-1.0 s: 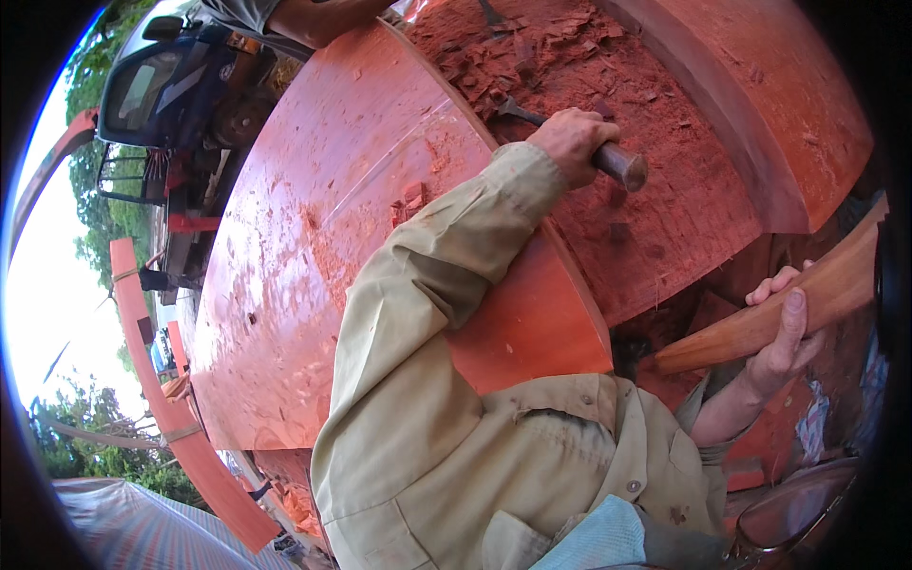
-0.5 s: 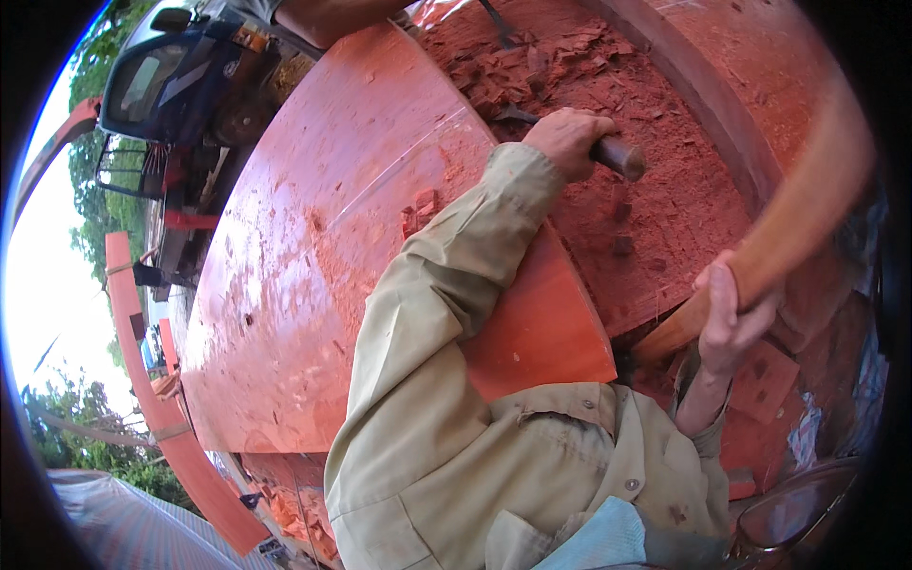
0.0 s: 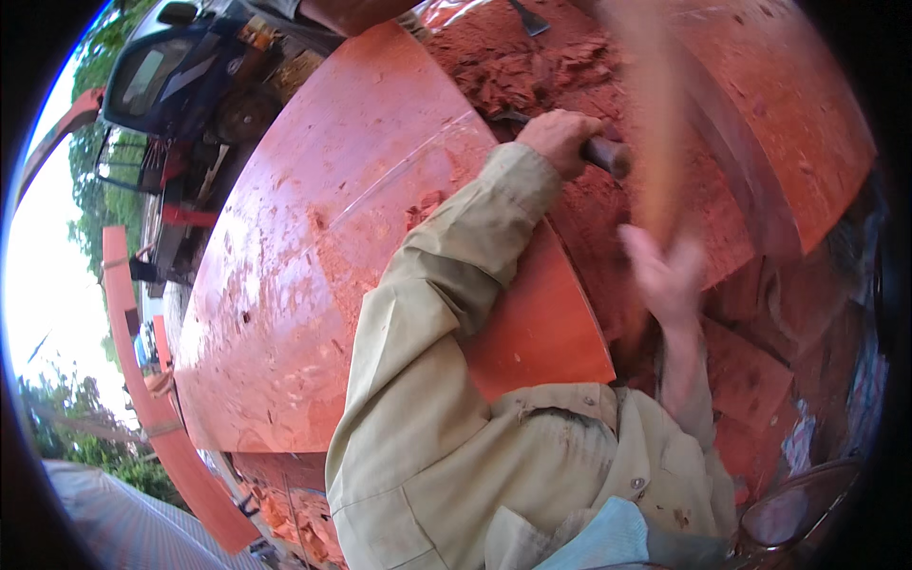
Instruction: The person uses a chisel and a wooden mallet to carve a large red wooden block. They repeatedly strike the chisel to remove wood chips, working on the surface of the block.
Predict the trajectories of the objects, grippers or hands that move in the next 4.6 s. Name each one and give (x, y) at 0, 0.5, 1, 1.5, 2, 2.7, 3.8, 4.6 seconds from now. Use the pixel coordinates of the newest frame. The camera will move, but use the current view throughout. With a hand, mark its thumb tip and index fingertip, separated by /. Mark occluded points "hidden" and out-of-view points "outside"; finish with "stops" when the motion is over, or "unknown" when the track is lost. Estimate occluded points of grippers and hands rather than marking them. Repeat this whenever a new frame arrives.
metal chisel with wooden handle: (570, 138) (486, 56) (536, 103) (599, 180) (661, 287) (721, 203) hidden (813, 124)
long wooden mallet club: (657, 164) (729, 229) (771, 297) (784, 353) (786, 374) (783, 397) (817, 394) (864, 208)
left hand: (576, 160)/(586, 147) (531, 66)/(518, 56) (548, 66)/(536, 65) (585, 121)/(559, 126) (668, 223)/(644, 230) (730, 159)/(712, 162) (861, 278)/(876, 278) (819, 194)/(798, 151)
right hand: (640, 232)/(663, 212) (704, 264)/(712, 254) (745, 347)/(750, 333) (760, 405)/(764, 388) (762, 427)/(767, 408) (755, 455)/(765, 437) (786, 434)/(791, 421) (860, 193)/(860, 193)

